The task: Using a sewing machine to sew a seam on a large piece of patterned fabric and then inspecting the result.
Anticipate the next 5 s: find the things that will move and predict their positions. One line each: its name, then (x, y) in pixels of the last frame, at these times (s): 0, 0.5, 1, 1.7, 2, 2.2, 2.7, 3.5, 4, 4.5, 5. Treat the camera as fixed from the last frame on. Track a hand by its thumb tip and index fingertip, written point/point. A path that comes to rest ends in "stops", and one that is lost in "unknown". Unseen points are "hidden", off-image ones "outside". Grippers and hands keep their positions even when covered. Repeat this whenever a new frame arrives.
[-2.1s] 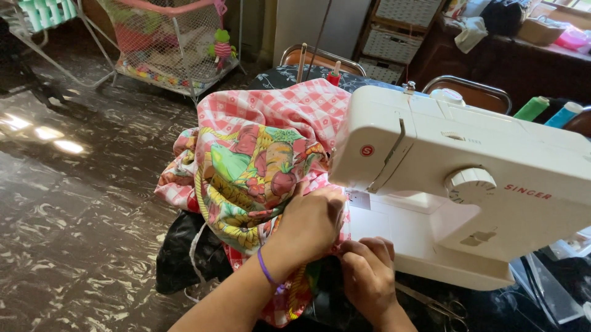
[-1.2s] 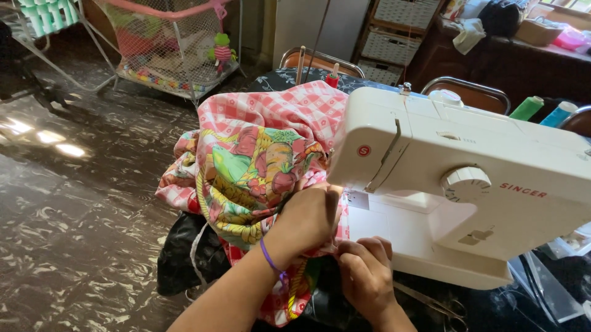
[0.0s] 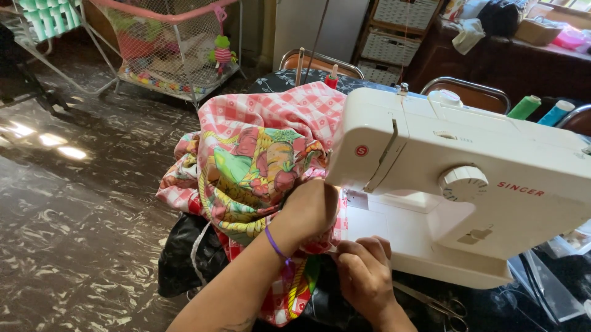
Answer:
left hand: (323, 206)/(321, 213) (321, 215)/(320, 220) (329, 190)/(329, 211) (324, 193)/(330, 207) (319, 194)/(330, 197) (321, 195)/(331, 202) (322, 193)/(331, 201) (324, 193)/(331, 205) (321, 211)/(328, 211) (324, 192)/(330, 197) (322, 195)/(328, 197)
right hand: (337, 254)/(343, 263) (337, 253)/(343, 263) (338, 253)/(345, 264) (346, 247)/(345, 253) (341, 243)/(345, 248) (339, 243)/(345, 244) (335, 241)/(344, 244) (331, 241)/(345, 240) (326, 241)/(344, 237) (321, 243)/(341, 232) (321, 243)/(342, 229)

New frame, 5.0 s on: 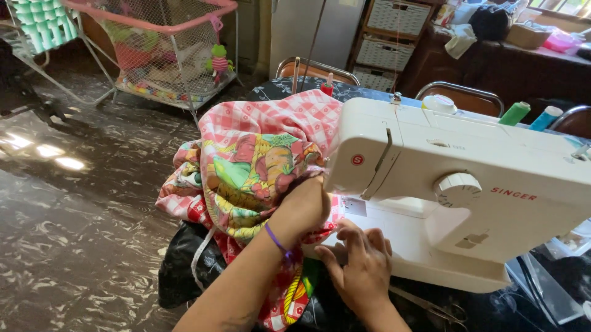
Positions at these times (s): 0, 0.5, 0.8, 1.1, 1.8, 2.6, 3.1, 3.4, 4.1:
red gingham fabric with fruit and vegetable print: (256, 184) (257, 179) (263, 198) (259, 199) (248, 184) (248, 190) (258, 175) (259, 180) (260, 191)
left hand: (318, 201)/(325, 204) (286, 222)/(288, 201) (250, 181)/(262, 167) (261, 110)/(267, 122) (301, 268)/(297, 263) (281, 104)/(288, 86) (263, 36)/(246, 32) (220, 68)/(220, 62) (259, 153)/(258, 154)
right hand: (318, 249)/(339, 235) (309, 243)/(327, 230) (305, 254)/(322, 239) (312, 267)/(329, 268) (296, 259)/(307, 238) (257, 193)/(280, 199) (286, 281)/(279, 278) (243, 291)/(261, 255) (272, 208)/(289, 194)

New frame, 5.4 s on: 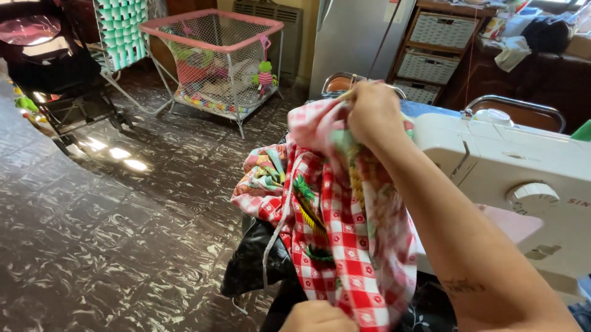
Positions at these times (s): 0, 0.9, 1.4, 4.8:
red gingham fabric with fruit and vegetable print: (332, 203) (336, 226) (349, 214) (337, 191)
left hand: (370, 327)/(372, 329) (368, 185)/(379, 177) (365, 151)/(365, 159) (401, 242)/(407, 229)
right hand: (349, 111)/(350, 105) (336, 240)/(357, 255) (349, 297)/(389, 315) unknown

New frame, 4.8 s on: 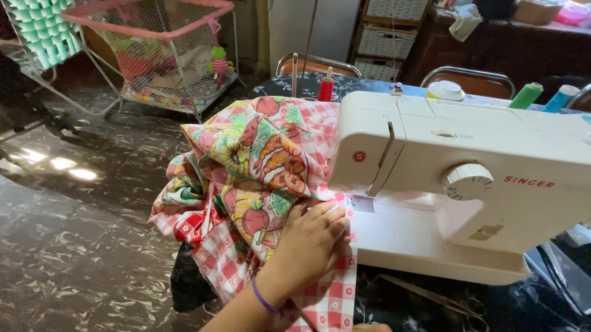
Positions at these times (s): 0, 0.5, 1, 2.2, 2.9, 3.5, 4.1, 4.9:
left hand: (337, 244)/(343, 227) (342, 240)/(341, 228) (349, 233)/(345, 222) (346, 227)/(344, 213) (345, 221)/(342, 203) (344, 218)/(341, 202) (343, 214)/(340, 203) (344, 210)/(338, 200)

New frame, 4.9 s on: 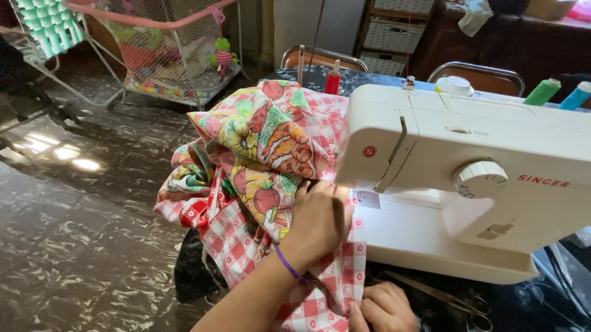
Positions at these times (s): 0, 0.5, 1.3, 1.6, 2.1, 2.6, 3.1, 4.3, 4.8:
left hand: (350, 205)/(344, 195) (343, 223)/(354, 215) (338, 225)/(344, 226) (341, 217)/(345, 227) (343, 217)/(346, 221) (353, 201)/(343, 219) (352, 200)/(340, 219) (345, 201)/(340, 210) (332, 207)/(331, 225)
right hand: (351, 298)/(358, 309) (350, 295)/(359, 309) (347, 293)/(358, 304) (349, 292)/(359, 305) (349, 288)/(358, 302) (351, 288)/(357, 298) (350, 284)/(358, 298) (355, 284)/(358, 294) (353, 282)/(357, 293)

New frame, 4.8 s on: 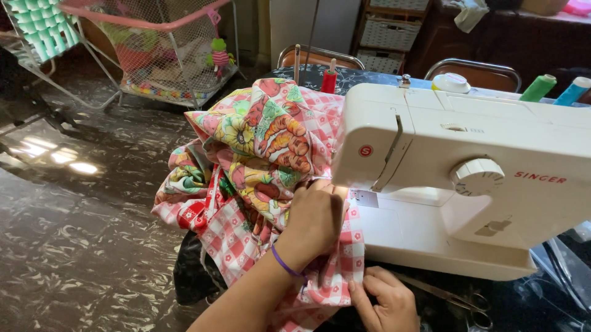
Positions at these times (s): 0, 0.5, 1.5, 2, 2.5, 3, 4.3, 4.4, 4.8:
left hand: (330, 206)/(329, 224) (346, 206)/(349, 210) (336, 205)/(340, 221) (340, 207)/(339, 220) (347, 196)/(338, 213) (346, 198)/(336, 207) (352, 224)/(340, 225) stops
right hand: (351, 281)/(356, 292) (350, 279)/(359, 293) (350, 273)/(360, 289) (348, 270)/(359, 286) (348, 266)/(358, 281) (353, 265)/(369, 277) (339, 273)/(342, 276) stops

